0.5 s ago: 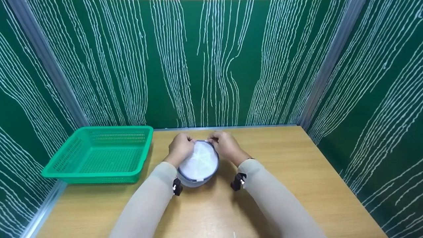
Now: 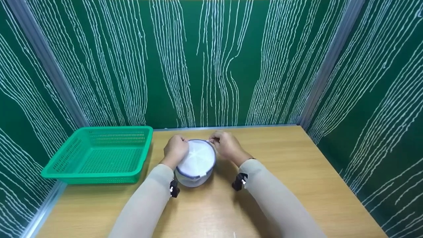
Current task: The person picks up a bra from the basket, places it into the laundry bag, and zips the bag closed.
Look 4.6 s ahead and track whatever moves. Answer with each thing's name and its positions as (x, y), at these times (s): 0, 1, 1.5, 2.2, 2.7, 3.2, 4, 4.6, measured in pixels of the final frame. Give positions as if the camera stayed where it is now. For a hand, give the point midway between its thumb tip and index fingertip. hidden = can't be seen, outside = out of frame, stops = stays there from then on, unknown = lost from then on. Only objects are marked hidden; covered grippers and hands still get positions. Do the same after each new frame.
left hand: (195, 141) (201, 137) (204, 138) (196, 139) (192, 141) (198, 137) (199, 139) (192, 139)

